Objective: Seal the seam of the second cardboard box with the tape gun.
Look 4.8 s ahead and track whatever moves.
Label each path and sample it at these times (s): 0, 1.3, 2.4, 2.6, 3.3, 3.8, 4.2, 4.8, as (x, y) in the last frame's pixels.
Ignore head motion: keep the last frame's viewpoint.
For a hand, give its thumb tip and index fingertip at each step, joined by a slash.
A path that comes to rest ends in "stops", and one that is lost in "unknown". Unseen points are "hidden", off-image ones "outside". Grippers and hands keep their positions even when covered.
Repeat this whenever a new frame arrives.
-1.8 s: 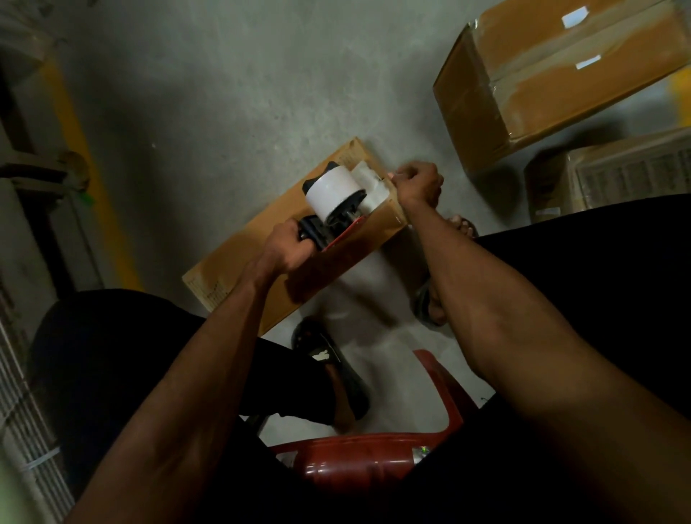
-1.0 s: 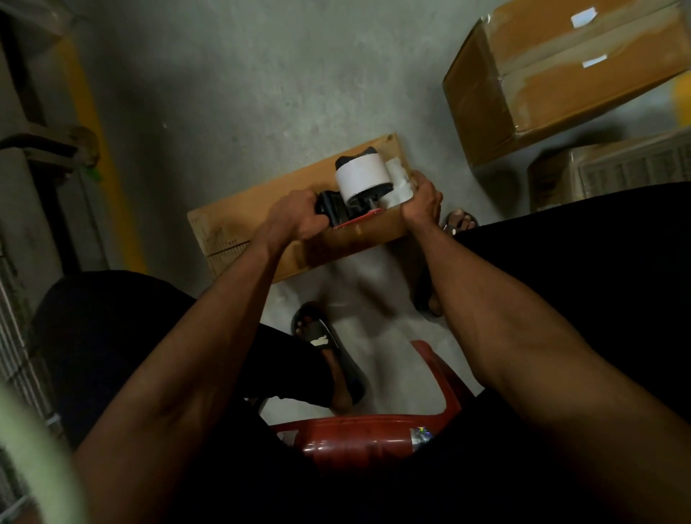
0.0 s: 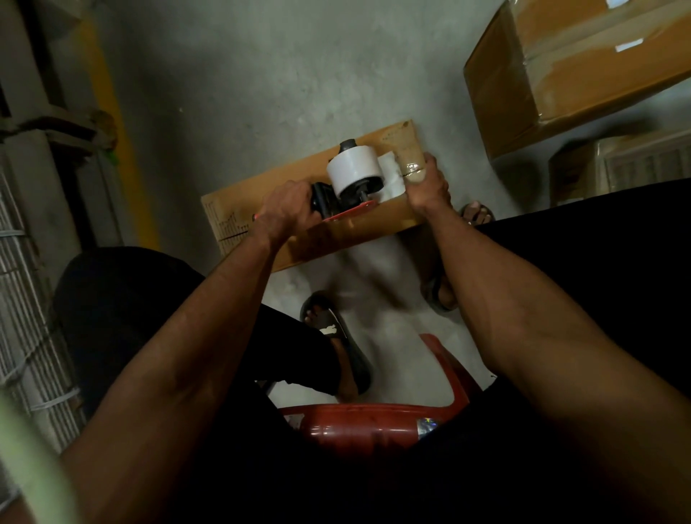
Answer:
long brown cardboard box: (317, 201) (320, 205) (344, 182) (344, 182) (348, 181) (347, 181) (357, 152) (361, 137)
red and black tape gun: (348, 190) (327, 199) (353, 173) (349, 175) (310, 200) (306, 199) (322, 184) (319, 173)
left hand: (321, 206)/(303, 200) (292, 217)/(280, 206) (320, 199)/(318, 189) (315, 201)/(312, 190) (274, 225)/(269, 218) (276, 228)/(271, 224) (297, 222)/(292, 217) (296, 208)/(288, 209)
right hand: (401, 174)/(423, 155) (375, 245)/(368, 198) (382, 225)/(385, 175) (382, 225)/(388, 178) (382, 229)/(374, 165) (354, 244)/(347, 183) (371, 210)/(365, 150) (362, 218)/(354, 162)

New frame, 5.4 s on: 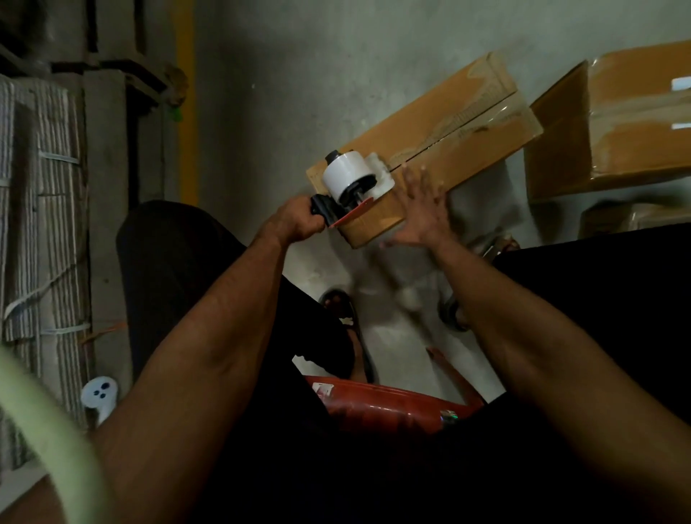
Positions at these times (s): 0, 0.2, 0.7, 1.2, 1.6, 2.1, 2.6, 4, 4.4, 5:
long brown cardboard box: (426, 149) (427, 149) (449, 120) (448, 123) (459, 82) (451, 93) (449, 89) (449, 91) (442, 100) (441, 96)
red and black tape gun: (347, 194) (346, 194) (379, 175) (357, 198) (387, 181) (378, 199) (379, 192) (321, 188) (315, 199) (315, 199)
left hand: (324, 222)/(321, 223) (322, 230)/(320, 228) (362, 214)/(361, 208) (330, 232)/(335, 233) (380, 216)/(373, 225) (369, 229)/(370, 236) (370, 224)/(367, 229) (345, 224)/(326, 218) (356, 172)/(350, 168) (393, 174)/(347, 156)
right hand: (380, 248)/(394, 179) (338, 256)/(379, 197) (386, 236)/(408, 181) (384, 233)/(404, 160) (401, 201)/(422, 149) (402, 197)/(413, 149) (359, 219)/(414, 159) (406, 217)/(419, 171) (368, 230)/(385, 188) (390, 220)/(389, 187)

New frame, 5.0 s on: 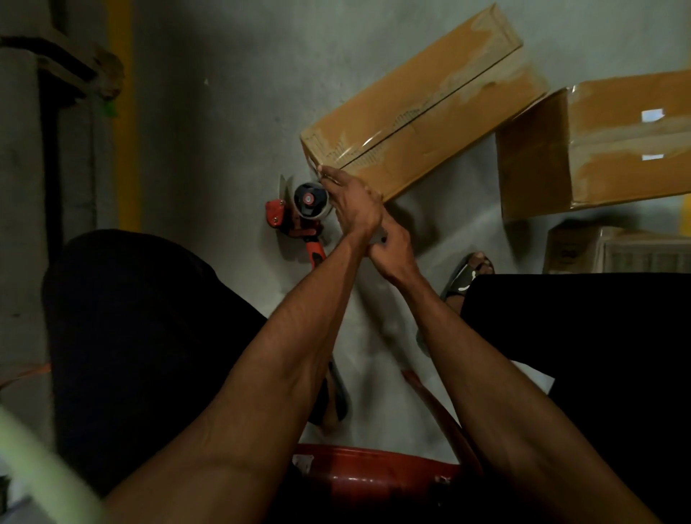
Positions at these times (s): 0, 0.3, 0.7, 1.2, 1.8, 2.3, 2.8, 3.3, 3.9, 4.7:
long brown cardboard box: (423, 112) (416, 129) (414, 180) (411, 179) (411, 178) (410, 178) (407, 177) (405, 177) (403, 129) (401, 151)
left hand: (370, 192)/(319, 170) (329, 177)/(307, 151) (323, 190)/(325, 166) (323, 162)/(322, 155) (402, 184)/(398, 169) (439, 196)/(436, 180) (477, 210)/(476, 188) (465, 246)/(470, 192) (380, 202)/(432, 187) (380, 196)/(367, 151)
right hand: (367, 244)/(366, 208) (370, 232)/(363, 216) (348, 202)/(339, 189) (401, 172)/(393, 162) (422, 168)/(414, 170) (468, 164)/(446, 183) (501, 178)/(477, 192) (501, 209)/(512, 203) (458, 221)/(481, 219) (404, 230)/(457, 178)

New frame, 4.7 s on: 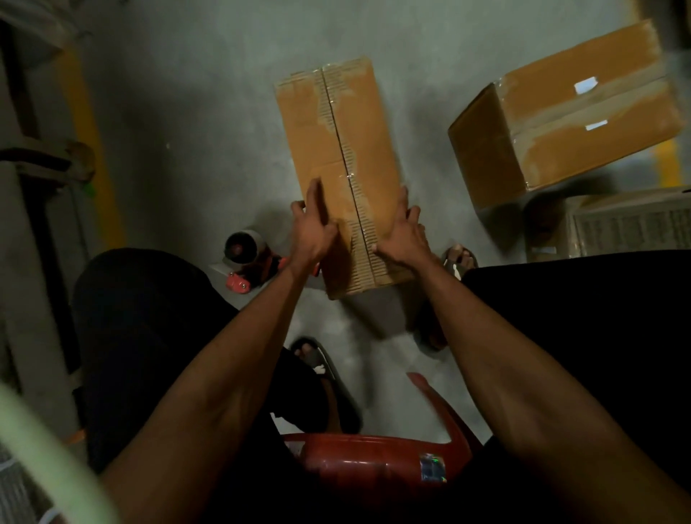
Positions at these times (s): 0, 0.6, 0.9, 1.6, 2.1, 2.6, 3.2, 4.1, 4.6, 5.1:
long brown cardboard box: (347, 176) (357, 226) (357, 224) (357, 229) (358, 233) (359, 235) (357, 231) (362, 264) (361, 266) (359, 272)
red and black tape gun: (250, 265) (250, 265) (250, 265) (250, 265) (250, 265) (250, 265) (250, 265) (254, 267) (243, 252) (279, 206)
left hand: (337, 221)/(316, 182) (356, 240)/(322, 208) (357, 239)/(323, 210) (355, 196)/(319, 153) (337, 140)/(330, 117) (339, 136)/(326, 121) (333, 223)/(319, 194) (296, 266)/(294, 281) (265, 268)/(267, 267) (303, 253)/(296, 277)
right hand: (368, 247)/(407, 187) (353, 246)/(407, 221) (353, 239)/(410, 218) (356, 199)/(400, 166) (343, 140)/(344, 116) (339, 136)/(351, 122) (363, 219)/(372, 182) (326, 286)/(330, 247) (327, 290)/(330, 249) (338, 249)/(349, 197)

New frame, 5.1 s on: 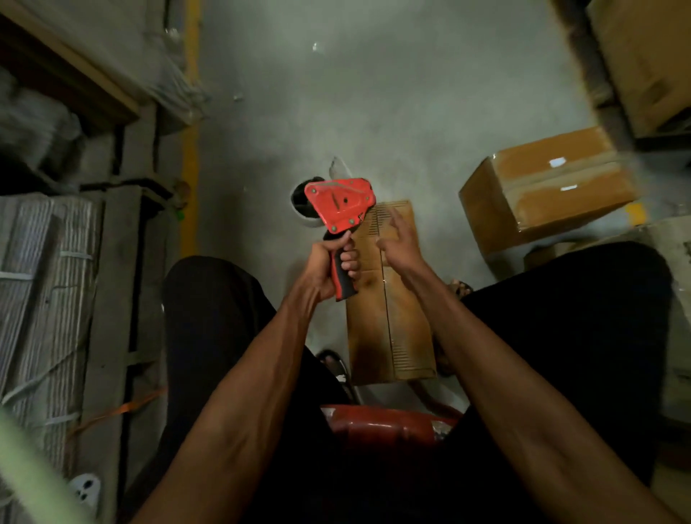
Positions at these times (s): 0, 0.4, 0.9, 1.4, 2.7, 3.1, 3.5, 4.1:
red and black tape gun: (336, 211) (349, 214) (368, 228) (375, 228) (373, 186) (378, 189) stops
left hand: (352, 235)/(346, 248) (364, 240)/(354, 254) (369, 262)/(359, 266) (372, 266)/(362, 267) (348, 203)/(347, 210) (354, 202)/(347, 207) (355, 200)/(344, 204) (359, 198)/(349, 201)
right hand: (374, 243)/(385, 210) (398, 250)/(398, 245) (399, 233)/(386, 255) (404, 245)/(394, 255) (418, 190)/(418, 197) (418, 202)/(420, 204) (421, 211)/(423, 203) (422, 207)/(416, 211)

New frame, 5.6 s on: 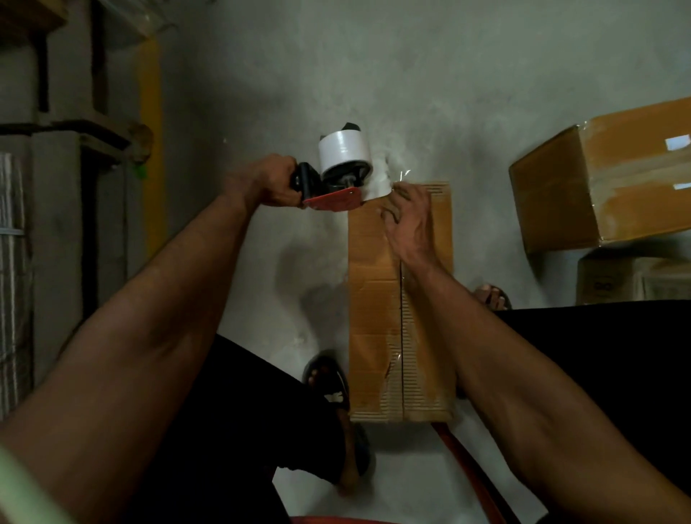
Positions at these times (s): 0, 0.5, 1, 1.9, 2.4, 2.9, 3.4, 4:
red and black tape gun: (338, 177) (325, 181) (327, 185) (313, 201) (296, 191) (300, 209) stops
left hand: (303, 199)/(292, 191) (286, 198)/(273, 191) (287, 204)/(280, 192) (269, 216)/(268, 205) (294, 233)/(285, 216) (350, 192)/(353, 205) (355, 183)/(355, 191) (376, 172)/(365, 198)
right hand: (383, 212)/(388, 197) (383, 215)/(386, 195) (302, 164)/(371, 177) (296, 197)/(345, 195) (364, 233)/(377, 199) (365, 234)/(377, 202) (360, 219)/(373, 199) (392, 172)/(407, 186)

